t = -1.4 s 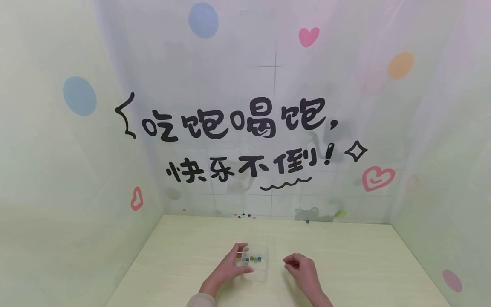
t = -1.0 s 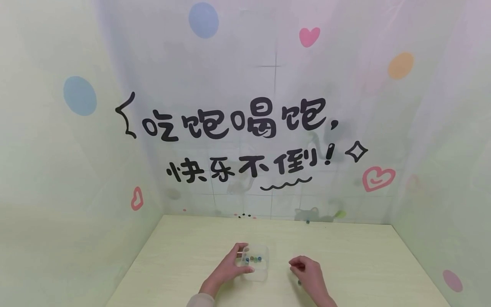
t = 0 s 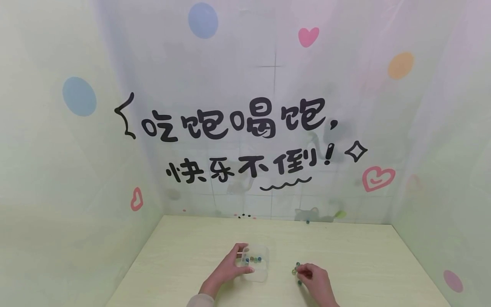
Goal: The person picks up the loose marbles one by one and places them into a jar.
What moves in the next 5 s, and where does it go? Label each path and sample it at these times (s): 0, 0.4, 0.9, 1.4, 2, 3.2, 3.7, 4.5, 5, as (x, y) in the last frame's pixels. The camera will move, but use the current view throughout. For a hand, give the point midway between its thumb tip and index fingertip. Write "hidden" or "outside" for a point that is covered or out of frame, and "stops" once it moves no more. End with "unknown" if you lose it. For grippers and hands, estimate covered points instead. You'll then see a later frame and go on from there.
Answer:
blue-green glass marble: (299, 282) (299, 282) (299, 282) (299, 282) (299, 283) (299, 283) (299, 282) (296, 275) (292, 270)
right hand: (291, 272) (292, 274) (291, 277) (292, 279) (292, 281) (292, 283) (291, 283) (289, 275) (285, 269)

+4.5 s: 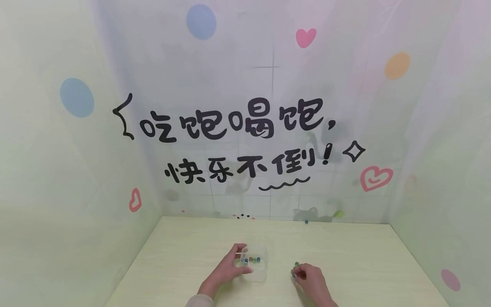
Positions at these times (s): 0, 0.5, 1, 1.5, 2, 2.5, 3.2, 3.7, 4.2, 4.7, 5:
blue-green glass marble: (295, 275) (291, 270) (286, 263) (282, 260) (278, 259) (273, 258) (267, 259) (264, 258) (262, 270) hidden hidden
right hand: (288, 275) (284, 269) (279, 263) (274, 260) (269, 258) (264, 258) (259, 259) (258, 259) (257, 259) (267, 259) (276, 260)

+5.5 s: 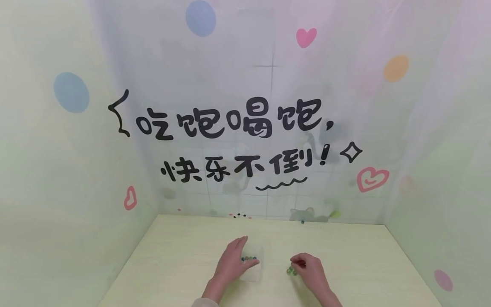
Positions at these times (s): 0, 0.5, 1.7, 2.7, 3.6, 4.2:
right hand: (285, 262) (292, 265) (297, 264) stops

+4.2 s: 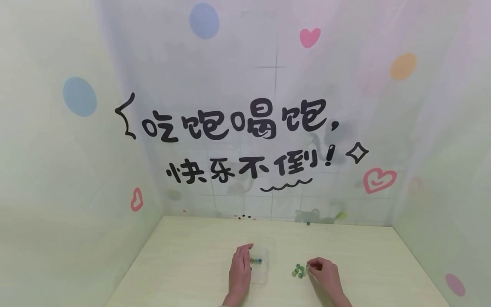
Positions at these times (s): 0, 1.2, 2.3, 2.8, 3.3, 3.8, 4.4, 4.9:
green glass marble: (308, 266) (296, 260) (271, 256) (262, 271) hidden hidden hidden hidden
right hand: (302, 267) (288, 260) (263, 256) (260, 256) (276, 255) (292, 256) (298, 263) (298, 269)

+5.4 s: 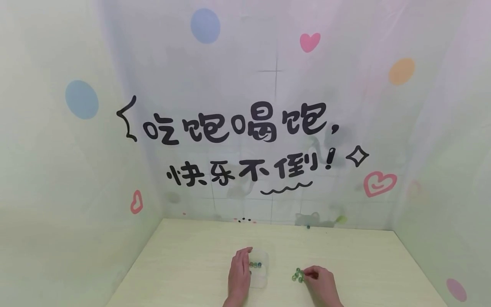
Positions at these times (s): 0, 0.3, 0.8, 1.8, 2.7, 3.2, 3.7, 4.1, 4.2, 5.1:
yellow-green glass marble: (304, 275) (304, 275) (304, 276) (302, 272) (288, 264) (279, 259) (272, 258) (269, 258) (269, 258) hidden
dark green glass marble: (302, 272) (301, 269) (301, 248) stops
right hand: (297, 275) (297, 276) (297, 276) (294, 271) (281, 263) (271, 258) (264, 256) (262, 257) stops

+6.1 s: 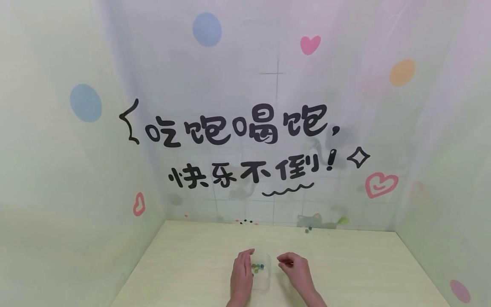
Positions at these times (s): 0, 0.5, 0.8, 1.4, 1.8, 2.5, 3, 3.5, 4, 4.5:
right hand: (271, 261) (278, 262) (282, 261) (292, 263) (294, 268) (296, 277) stops

